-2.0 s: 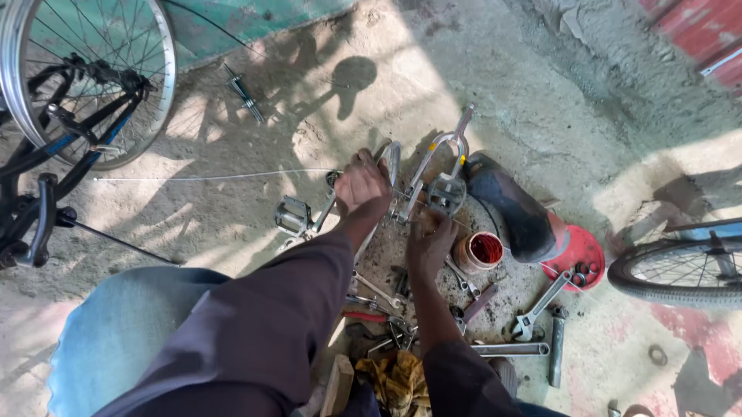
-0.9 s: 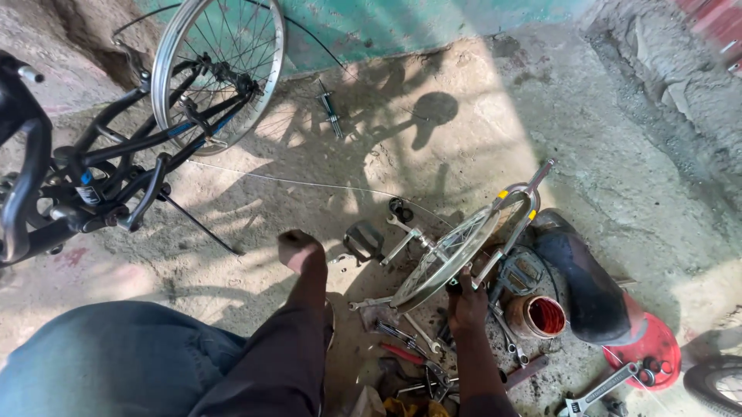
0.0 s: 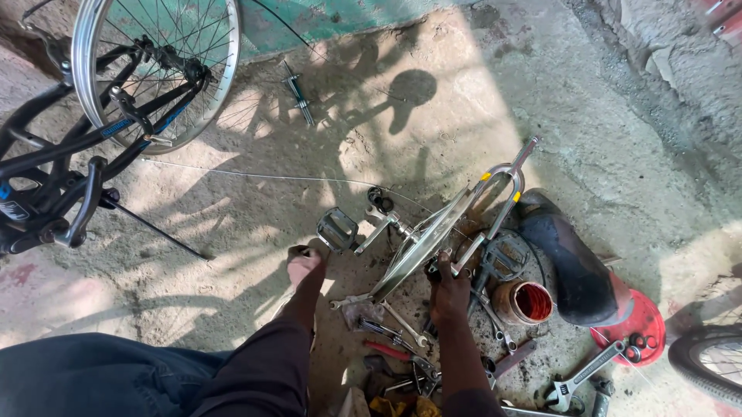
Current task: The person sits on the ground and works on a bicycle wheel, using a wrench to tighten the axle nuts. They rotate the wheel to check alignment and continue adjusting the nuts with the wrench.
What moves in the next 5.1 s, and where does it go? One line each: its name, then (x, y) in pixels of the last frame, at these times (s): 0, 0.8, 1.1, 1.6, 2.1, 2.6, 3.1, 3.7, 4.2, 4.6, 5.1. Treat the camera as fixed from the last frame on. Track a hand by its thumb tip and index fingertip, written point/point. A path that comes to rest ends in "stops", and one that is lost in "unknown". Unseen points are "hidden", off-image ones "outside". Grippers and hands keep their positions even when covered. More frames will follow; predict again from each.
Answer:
small silver spoked wheel with cranks and pedals: (422, 244) (420, 243) (418, 244) (419, 242) (418, 240) (418, 246) (431, 246) (428, 248) (435, 256) (435, 256) (435, 242)
black-handled socket tool: hidden hidden hidden hidden hidden hidden hidden hidden hidden (442, 317) (424, 327)
left hand: (317, 250)/(311, 253) (335, 251)/(339, 249) (358, 265)/(356, 265) (361, 266)/(361, 271) (358, 317)/(354, 314) (339, 295)/(340, 300) (482, 208)/(455, 208) (465, 215)/(460, 208) (472, 220)/(466, 214) (471, 218)/(466, 213) (463, 208)/(457, 203)
right hand: (447, 257)/(446, 259) (444, 254)/(443, 257) (444, 254)/(444, 256) (445, 252)/(446, 254) (444, 254)/(441, 251) (440, 255)/(443, 255) (443, 249)/(441, 251) (446, 255)/(437, 255) (472, 309)/(470, 313) (445, 340)/(452, 340) (450, 293)/(460, 290)

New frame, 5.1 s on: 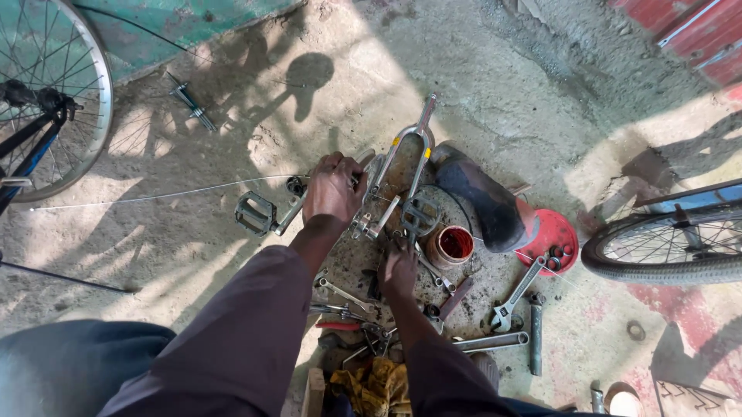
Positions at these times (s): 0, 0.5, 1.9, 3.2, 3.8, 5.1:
black-handled socket tool: (370, 295) (359, 308) (365, 302) stops
left hand: (364, 174)/(358, 171) (362, 172)/(354, 168) (366, 168)/(359, 167) (366, 168)/(360, 166) (371, 172)/(365, 169) (339, 252)/(343, 252)
right hand: (383, 258)/(391, 253) (378, 264)/(390, 272) (401, 257)/(409, 251) (400, 257)/(406, 262) (370, 217)/(367, 233) (350, 240)/(359, 244)

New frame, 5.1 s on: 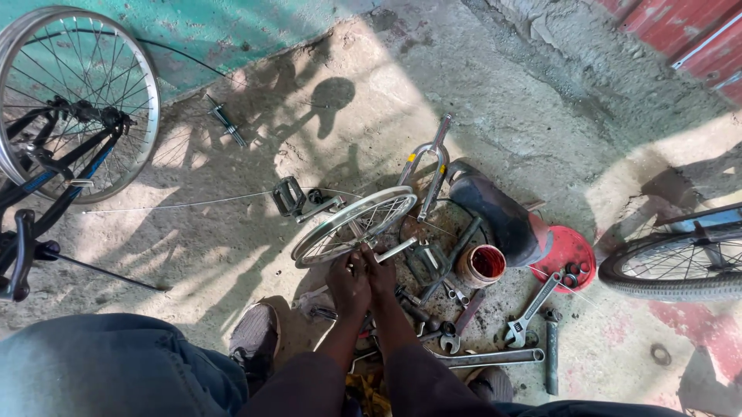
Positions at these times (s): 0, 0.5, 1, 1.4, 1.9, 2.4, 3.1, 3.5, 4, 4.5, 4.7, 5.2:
left hand: (355, 255)/(358, 256) (365, 243)/(364, 253) (373, 251)/(367, 263) (373, 245)/(368, 259) (371, 240)/(367, 257) (370, 239)/(370, 253) (366, 239)/(364, 259) (356, 244)/(359, 257) (359, 246)/(364, 252) (358, 246)/(363, 256) (354, 247)/(362, 255) (353, 250)/(362, 255)
right hand: (364, 245)/(373, 251) (373, 248)/(376, 250) (378, 257)/(377, 256) (378, 267)/(373, 271) (366, 265)/(365, 272) (362, 271)/(364, 272) (395, 252)/(396, 246) (376, 243)/(377, 232) (364, 246)/(363, 238) (359, 250)/(371, 235) stops

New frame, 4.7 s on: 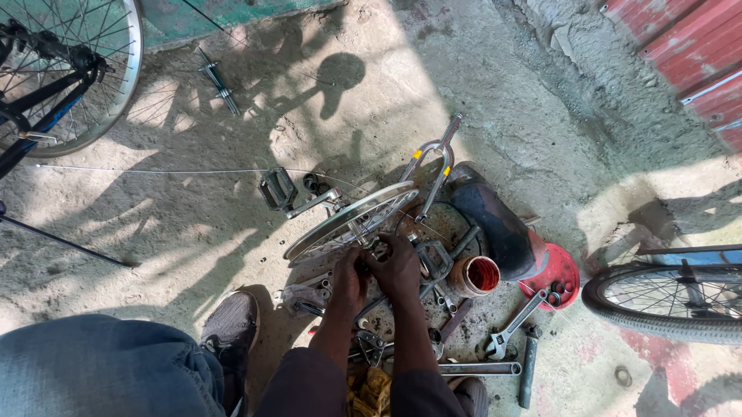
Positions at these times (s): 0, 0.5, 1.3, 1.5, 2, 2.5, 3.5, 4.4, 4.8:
right hand: (365, 251)/(379, 238) (366, 250)/(380, 238) (370, 244)/(375, 237) (373, 243)/(377, 236) (377, 242)/(378, 236) (377, 246)/(375, 239) (418, 232)/(412, 233) (449, 226)/(444, 229) (463, 204)/(457, 207)

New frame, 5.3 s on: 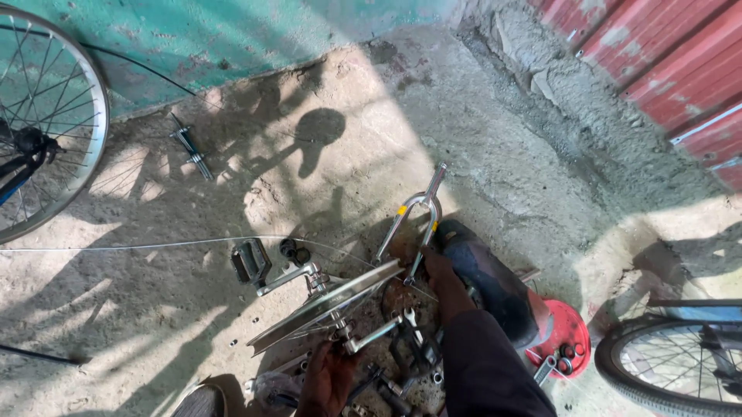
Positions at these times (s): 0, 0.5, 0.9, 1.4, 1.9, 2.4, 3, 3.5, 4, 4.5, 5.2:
small silver spoked wheel with cranks and pedals: (328, 307) (334, 311) (340, 314) (341, 318) (341, 308) (334, 312) (328, 313) (315, 297) (327, 289) (330, 289) (332, 293)
chrome bicycle fork with yellow stickers: (419, 211) (423, 217) (512, 200) (478, 282) (426, 274) (413, 268) (417, 262) (415, 291) (409, 302) (407, 313) (418, 307)
left hand: (326, 344)/(336, 340) (326, 350)/(335, 346) (331, 354)/(341, 347) (337, 357)/(344, 355) (338, 346)/(347, 342) (332, 348)/(341, 339) (328, 344)/(343, 341) (313, 324)/(326, 335) (324, 318)/(336, 320) stops
right hand: (426, 249)/(421, 257) (423, 224)/(421, 234) (520, 194)/(504, 209) (538, 293)/(492, 305) (475, 273)/(443, 298) (432, 265)/(423, 288) (429, 264)/(421, 278) (409, 289)/(410, 304) (406, 295)/(410, 318) (399, 304)/(396, 294) (372, 314)/(367, 308)

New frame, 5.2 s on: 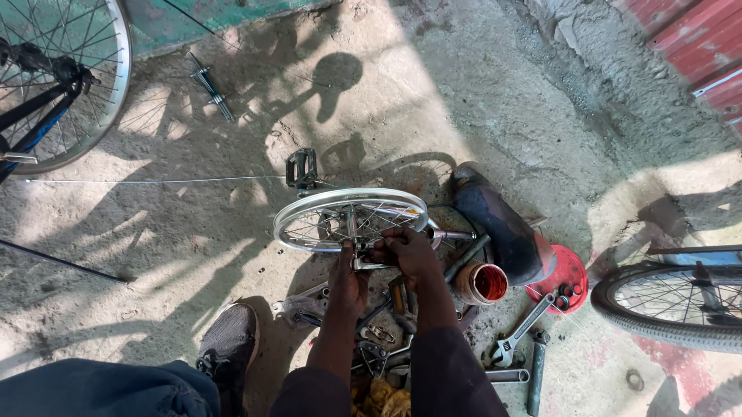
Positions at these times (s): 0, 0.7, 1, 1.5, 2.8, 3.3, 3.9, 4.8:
small silver spoked wheel with cranks and pedals: (350, 221) (351, 211) (349, 205) (345, 204) (348, 214) (348, 215) (348, 215) (340, 210)
chrome bicycle fork with yellow stickers: (431, 233) (431, 232) (426, 231) (423, 225) (425, 228) (426, 229) (426, 228) (438, 198)
left hand: (347, 245)/(353, 245) (347, 226)/(357, 232) (345, 218)/(352, 225) (342, 225)/(351, 232) (345, 236)/(352, 240) (346, 236)/(353, 242) (346, 238)/(352, 244) (334, 241)/(346, 242)
right hand: (389, 237)/(384, 233) (421, 245)/(419, 255) (402, 263)/(403, 255) (404, 265)/(409, 263) (376, 232)/(372, 235) (376, 234)/(373, 235) (381, 232)/(377, 235) (438, 207)/(428, 215)

